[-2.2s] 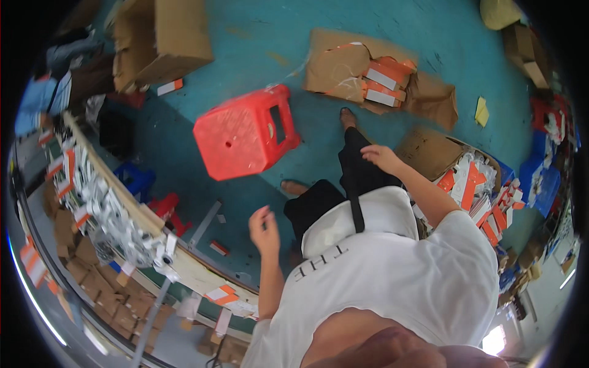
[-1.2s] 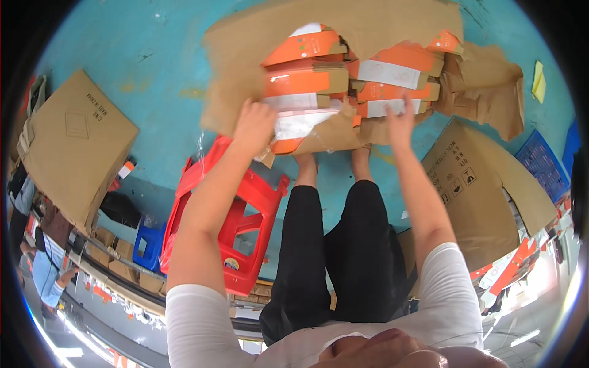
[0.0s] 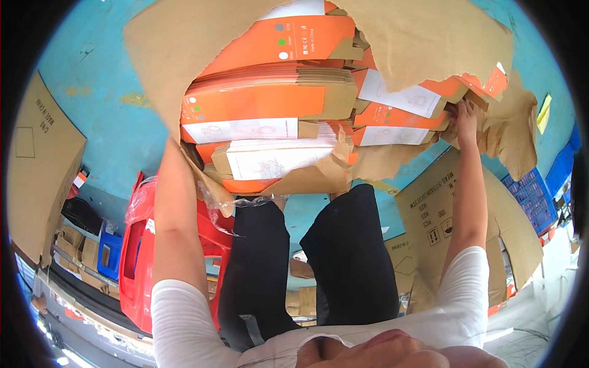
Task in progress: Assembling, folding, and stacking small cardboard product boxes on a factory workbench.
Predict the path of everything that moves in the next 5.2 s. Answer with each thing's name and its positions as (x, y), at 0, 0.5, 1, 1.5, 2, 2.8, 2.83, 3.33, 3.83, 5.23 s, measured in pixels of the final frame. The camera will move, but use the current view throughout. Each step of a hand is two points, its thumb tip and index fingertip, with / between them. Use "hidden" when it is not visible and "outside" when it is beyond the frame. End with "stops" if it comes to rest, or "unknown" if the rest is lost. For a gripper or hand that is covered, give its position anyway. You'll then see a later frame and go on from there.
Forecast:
brown kraft wrapping paper: (368, 55) (382, 47) (371, 74) (283, 128) (260, 169) (197, 199) stops
stack of flat orange-and-white boxes: (269, 129) (269, 129) (269, 129) (266, 139) (296, 125) (309, 137) (313, 142) (294, 175) (294, 168) (298, 309)
left hand: (188, 102)/(196, 100) (187, 116)/(188, 110) (203, 120)/(195, 118) (299, 195)/(291, 189) (264, 186)/(270, 184) (256, 192)/(268, 186) (264, 198)/(279, 191) (270, 211)/(273, 193) (262, 223)/(273, 196) (246, 344)/(249, 312)
right hand: (460, 98)/(455, 97) (472, 90)/(456, 86) (466, 124)/(466, 118) (299, 84)/(302, 74) (291, 114)/(304, 70) (321, 183)/(317, 98) (332, 201)/(335, 114) (302, 168)/(303, 145) (299, 107)/(313, 88) (387, 313)/(372, 231)

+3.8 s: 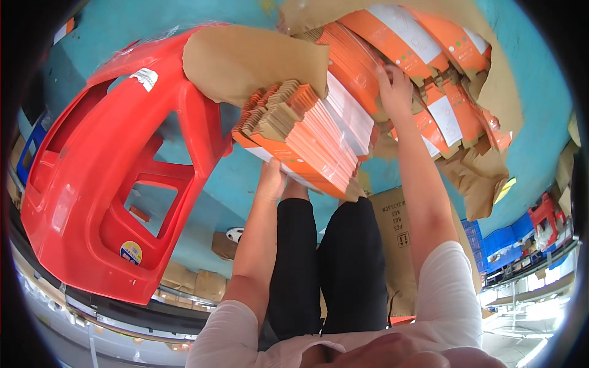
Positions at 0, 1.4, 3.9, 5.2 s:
stack of flat orange-and-white boxes: (318, 120) (394, 251) (46, 259) (60, 277)
left hand: (271, 155)/(282, 136) (262, 322)/(278, 260) (64, 299)/(74, 237) (126, 278)/(129, 270)
right hand: (375, 70)/(386, 67) (526, 192)/(495, 157) unknown

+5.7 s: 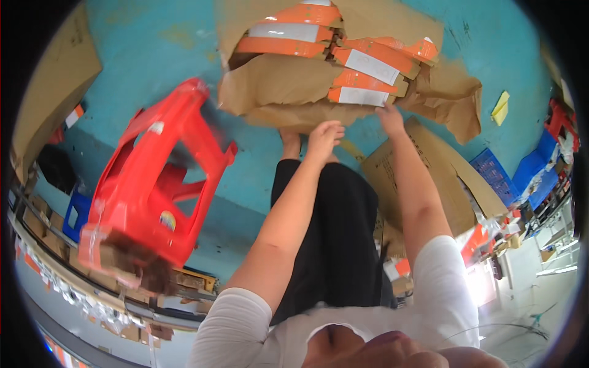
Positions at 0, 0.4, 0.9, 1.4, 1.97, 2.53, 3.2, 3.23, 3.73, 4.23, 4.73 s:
stack of flat orange-and-white boxes: (362, 92) (351, 98) (318, 105) (319, 104) (321, 112) (317, 109) (330, 135) (334, 141) (267, 317) outside (169, 360)
thick stack of flat orange-and-white boxes: (375, 63) (360, 65) (345, 87) (354, 88) (360, 89) (361, 91) (381, 124) (385, 127) (446, 184) outside outside
left hand: (336, 128)/(337, 124) (339, 90)/(336, 91) (314, 92)/(316, 91) (313, 92)/(315, 92) (308, 98)/(311, 99) (303, 92)/(307, 91) (320, 114)/(324, 116) (324, 123)/(328, 123) outside/(228, 347) outside outside/(164, 361)
right hand: (376, 108)/(382, 101) (386, 62)/(396, 50) (378, 90)/(388, 82) (394, 49)/(399, 49) (386, 75)/(382, 74) (373, 78)/(371, 73) (397, 122)/(391, 110) (402, 131)/(397, 118) (499, 306)/(471, 192) outside outside

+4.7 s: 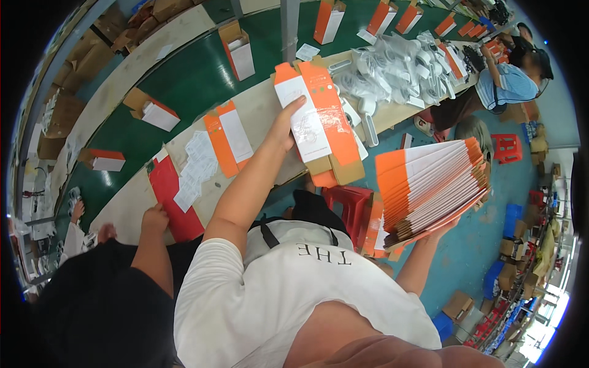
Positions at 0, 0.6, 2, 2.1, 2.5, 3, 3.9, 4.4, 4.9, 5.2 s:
stack of flat orange-and-white boxes: (318, 121) (294, 100) (306, 103) stops
thick stack of flat orange-and-white boxes: (431, 189) (386, 89) (235, 126) (238, 134) (243, 136) (242, 128) (237, 132) (239, 131) (246, 113) (245, 131)
left hand: (304, 98)/(311, 97) (321, 55)/(307, 49) (229, 127)/(253, 120) (223, 131)/(247, 124) (246, 149)/(250, 144) (238, 140)/(219, 134) (262, 148)/(257, 134) (279, 156)/(279, 144) (254, 123)/(257, 117) (259, 140)/(238, 131)
right hand: (462, 211)/(454, 189) (436, 93)/(410, 81) (237, 141)/(244, 101) (246, 144)/(251, 109) (261, 147)/(250, 128) (285, 126)/(287, 99) (259, 124)/(264, 82) (264, 118)/(265, 82) (277, 96)/(281, 69) (268, 135)/(263, 111)

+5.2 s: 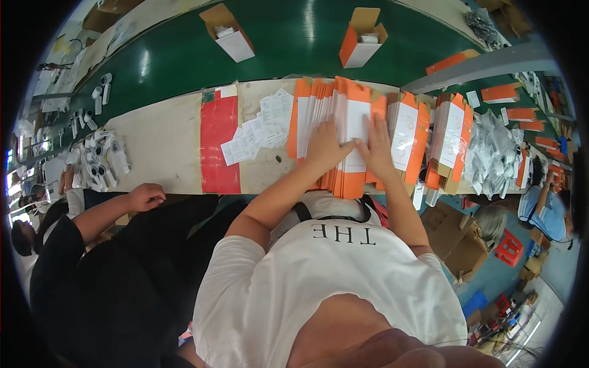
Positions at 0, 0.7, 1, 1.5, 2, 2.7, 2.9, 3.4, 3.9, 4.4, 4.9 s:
small orange-and-white product box: hidden (335, 126) (320, 150) (267, 183) (267, 176) (249, 184) (265, 190) (264, 185) (236, 178) (223, 162) (210, 167)
white paper leaflet: (236, 151) (236, 151) (236, 151) (236, 151) (236, 151) (236, 151) (236, 151) (236, 151) (243, 140) (213, 127) (215, 124)
left hand: (349, 142)/(332, 118) (339, 130)/(338, 119) (319, 150)/(330, 131) (293, 198)/(287, 136) (279, 161)/(258, 137) (280, 172)/(266, 154) (303, 186)/(279, 156) (305, 182)/(282, 151) (194, 165)/(203, 158) (211, 174)/(221, 162) (208, 181)/(210, 171)
right hand: (358, 141)/(369, 116) (345, 158)/(348, 134) (352, 133)/(361, 107) (316, 157)/(308, 114) (295, 134)/(291, 114) (291, 166)/(278, 166) (292, 167)/(283, 149) (288, 159)/(278, 144) (253, 147)/(242, 141) (257, 122)/(252, 117) (226, 116)/(223, 115)

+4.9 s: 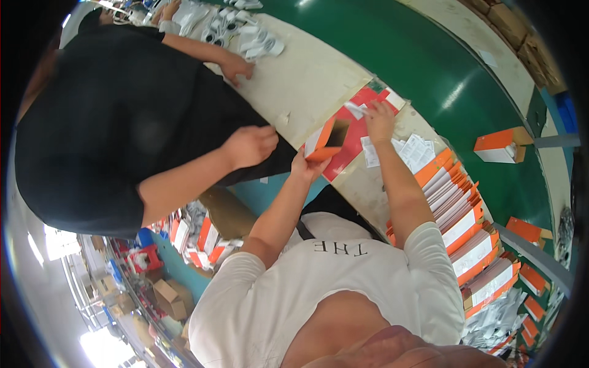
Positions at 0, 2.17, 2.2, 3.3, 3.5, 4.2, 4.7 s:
small orange-and-white product box: (327, 140) hidden hidden (265, 67) stops
small orange-and-white product box: hidden (438, 212) (433, 216) (401, 210) (404, 200) (386, 194) (385, 202)
left hand: (306, 145)/(315, 140) (439, 221)/(446, 208) (434, 220)/(442, 208) (399, 226)/(405, 170) (398, 215)/(398, 167) (384, 190)/(382, 181) (387, 219)/(385, 188)
right hand: (368, 114)/(366, 110) (426, 236)/(446, 225) (431, 235)/(452, 225) (411, 215)/(420, 180) (408, 215)/(414, 178) (394, 188)/(394, 163) (400, 201)/(394, 177)

